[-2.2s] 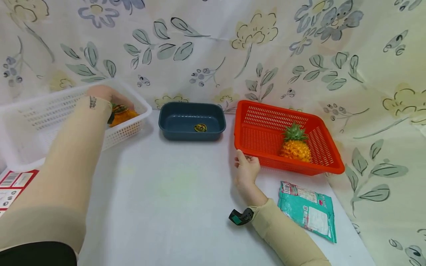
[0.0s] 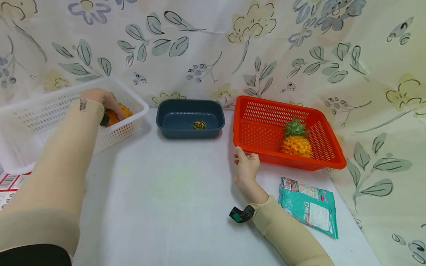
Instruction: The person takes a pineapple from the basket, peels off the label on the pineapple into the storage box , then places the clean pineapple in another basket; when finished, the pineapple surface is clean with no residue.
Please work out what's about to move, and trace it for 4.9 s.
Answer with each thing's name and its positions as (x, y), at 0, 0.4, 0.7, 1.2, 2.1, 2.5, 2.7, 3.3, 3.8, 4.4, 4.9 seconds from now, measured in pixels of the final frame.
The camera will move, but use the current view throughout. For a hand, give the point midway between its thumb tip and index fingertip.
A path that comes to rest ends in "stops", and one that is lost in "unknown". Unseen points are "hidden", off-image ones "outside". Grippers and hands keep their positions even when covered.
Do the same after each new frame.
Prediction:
small pineapple: (116, 114) hidden hidden hidden (153, 135) (169, 173) (172, 182) (175, 186) stops
round black and gold label: hidden hidden hidden hidden (147, 132) (159, 171) (163, 182) (166, 185) (169, 186) (170, 188) (170, 183)
right hand: (240, 148) (240, 148) (240, 148) (240, 148) (240, 148) (240, 148) (240, 148) (240, 148) (231, 157) (196, 171) (193, 176)

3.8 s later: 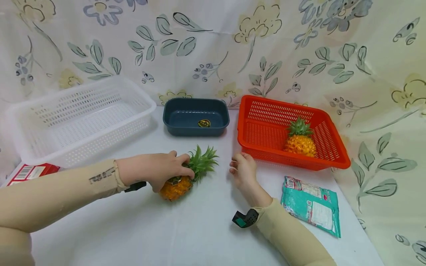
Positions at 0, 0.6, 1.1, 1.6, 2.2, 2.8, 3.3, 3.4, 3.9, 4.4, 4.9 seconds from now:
small pineapple: (181, 182) (183, 184) (182, 181) (181, 178) (181, 168) (183, 150) (184, 148) (183, 148) stops
round black and gold label: (174, 180) (176, 183) (176, 178) (175, 175) (175, 165) (177, 146) (178, 143) stops
left hand: (174, 185) (176, 187) (175, 179) (162, 175) (171, 170) (173, 150) (174, 147) stops
right hand: (235, 155) (200, 167) (198, 172) (198, 173) (199, 166) (200, 152) (197, 142) (195, 137) (178, 135) stops

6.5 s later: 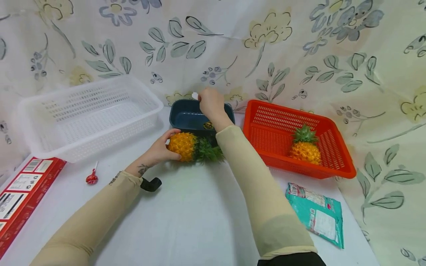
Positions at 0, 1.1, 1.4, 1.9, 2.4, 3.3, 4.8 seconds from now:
small pineapple: (189, 148) (187, 148) (183, 147) (184, 147) (186, 147) (187, 148) (198, 177)
left hand: (180, 144) (180, 144) (179, 143) (174, 139) (142, 135) (100, 136) (99, 136)
right hand: (200, 100) (187, 115) (183, 136) (178, 146) (174, 145) (173, 146) (194, 187)

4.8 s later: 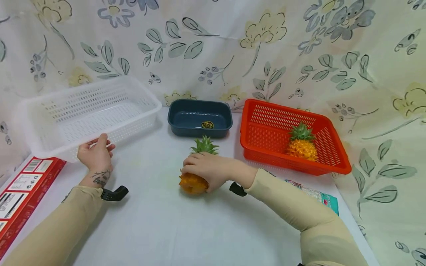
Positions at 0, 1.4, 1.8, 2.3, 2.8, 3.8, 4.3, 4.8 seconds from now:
small pineapple: (196, 174) (209, 174) (209, 174) (209, 175) (210, 175) (262, 101) (271, 120) (269, 127)
right hand: (192, 185) (196, 174) (196, 176) (197, 176) (197, 178) (254, 104) (264, 120) (261, 127)

